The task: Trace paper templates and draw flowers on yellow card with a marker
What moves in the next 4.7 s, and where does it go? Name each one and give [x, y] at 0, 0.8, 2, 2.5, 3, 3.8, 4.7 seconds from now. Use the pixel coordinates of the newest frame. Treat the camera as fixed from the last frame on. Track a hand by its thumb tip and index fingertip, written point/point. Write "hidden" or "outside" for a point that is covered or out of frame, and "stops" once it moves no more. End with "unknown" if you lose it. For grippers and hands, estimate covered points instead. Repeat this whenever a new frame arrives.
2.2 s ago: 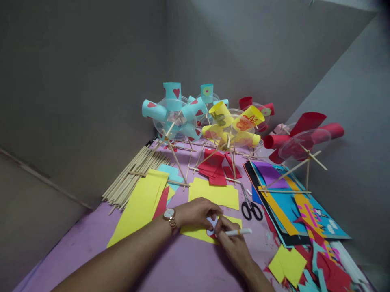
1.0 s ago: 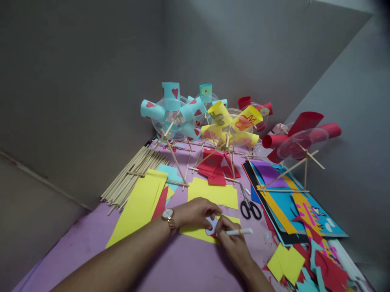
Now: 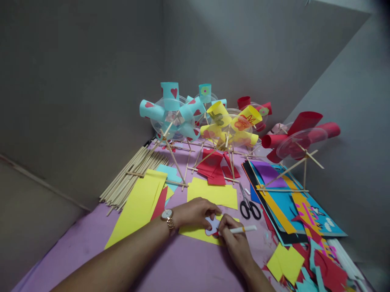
white marker with red tip: [239, 230] [248, 225] [233, 243] [228, 222] [225, 225] [224, 231] [259, 251]
lavender flower template: [212, 226] [212, 226] [212, 226] [212, 226] [212, 226] [212, 226] [252, 233]
left hand: [210, 230]/[222, 220] [209, 227]/[220, 218] [210, 216]/[205, 202] unknown
right hand: [221, 228]/[224, 236] [231, 219]/[234, 227] [230, 227]/[227, 221] [220, 217]/[224, 209] [223, 222]/[225, 212] [219, 221]/[223, 212] [258, 236]/[251, 231]

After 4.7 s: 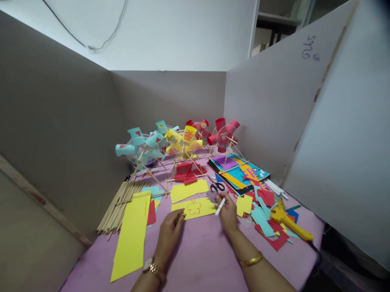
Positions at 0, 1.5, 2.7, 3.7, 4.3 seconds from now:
white marker with red tip: [221, 204] [215, 213] [224, 204] [220, 212] [222, 210]
lavender flower template: [213, 195] [198, 204] [211, 201] [206, 211] [209, 208]
left hand: [183, 216]/[184, 211] [182, 217]/[187, 226] [177, 218]/[174, 214] [180, 223]/[176, 212] [179, 223]/[183, 219]
right hand: [217, 196]/[214, 197] [202, 202]/[202, 212] [214, 199]/[218, 199] [209, 206]/[213, 209] [211, 203]/[215, 207]

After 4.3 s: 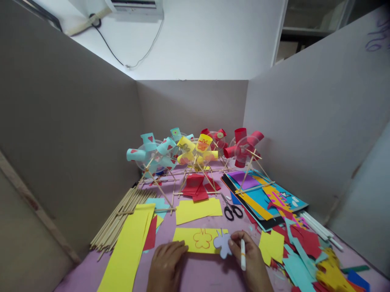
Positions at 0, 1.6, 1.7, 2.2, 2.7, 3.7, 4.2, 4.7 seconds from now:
white marker with red tip: [243, 251] [243, 249] [243, 249] [239, 250] [244, 250] [244, 252] [245, 251] [249, 245]
lavender flower template: [223, 244] [224, 238] [224, 237] [222, 239] [226, 239] [226, 239] [226, 239] [227, 236]
left hand: [183, 255]/[189, 249] [179, 249]/[181, 239] [179, 246]/[177, 233] [178, 239]/[167, 225] [177, 240]/[168, 228] stops
right hand: [227, 237]/[232, 242] [230, 234]/[233, 238] [229, 234]/[233, 239] [230, 237]/[231, 240] [233, 236]/[235, 241] [231, 236]/[235, 242] [232, 235]/[236, 241] [234, 232]/[238, 237]

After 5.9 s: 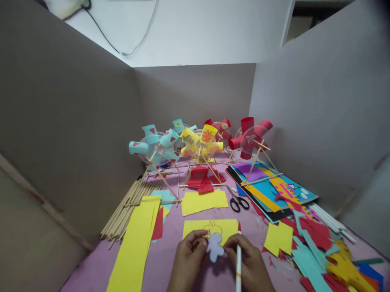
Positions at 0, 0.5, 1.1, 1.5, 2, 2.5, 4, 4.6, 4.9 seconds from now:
white marker with red tip: [239, 261] [243, 254] [279, 245] [283, 271] [251, 259] [255, 259] [252, 271] stops
lavender flower template: [215, 247] [170, 218] stops
yellow card with flower outline: [210, 232] [210, 233] [222, 258] outside outside [218, 285] stops
left hand: [208, 237]/[206, 232] [176, 217]/[174, 202] [192, 280]/[213, 266] outside outside/[219, 288] outside/[218, 276] [215, 267]/[217, 277] stops
right hand: [226, 248]/[227, 254] [230, 238]/[233, 244] [266, 221]/[259, 218] [258, 247]/[246, 252] [234, 257]/[236, 263] [235, 252]/[238, 259] [235, 269]/[234, 276] stops

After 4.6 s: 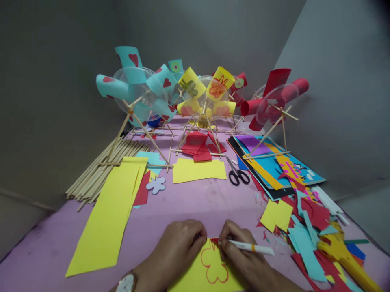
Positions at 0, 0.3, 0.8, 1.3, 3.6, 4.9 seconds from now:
white marker with red tip: [244, 246] [243, 246] [245, 249] [250, 255] [241, 255] [246, 260]
right hand: [225, 241]/[223, 253] [224, 240]/[222, 251] [225, 245]/[225, 255] [228, 250]/[228, 263] [220, 250]/[223, 254] [226, 253]/[225, 265]

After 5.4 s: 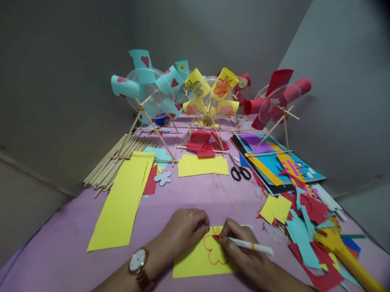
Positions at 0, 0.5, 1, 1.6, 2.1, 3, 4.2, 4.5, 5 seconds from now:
white marker with red tip: [244, 244] [245, 243] [244, 243] [243, 244] [242, 245] [239, 247] [237, 250] stops
right hand: [226, 238]/[225, 246] [228, 238]/[226, 248] [226, 235]/[225, 247] [224, 238]/[224, 249] [223, 239]/[223, 249] [221, 241]/[221, 250] [217, 245]/[218, 254] [217, 246]/[218, 255] [219, 248]/[218, 256]

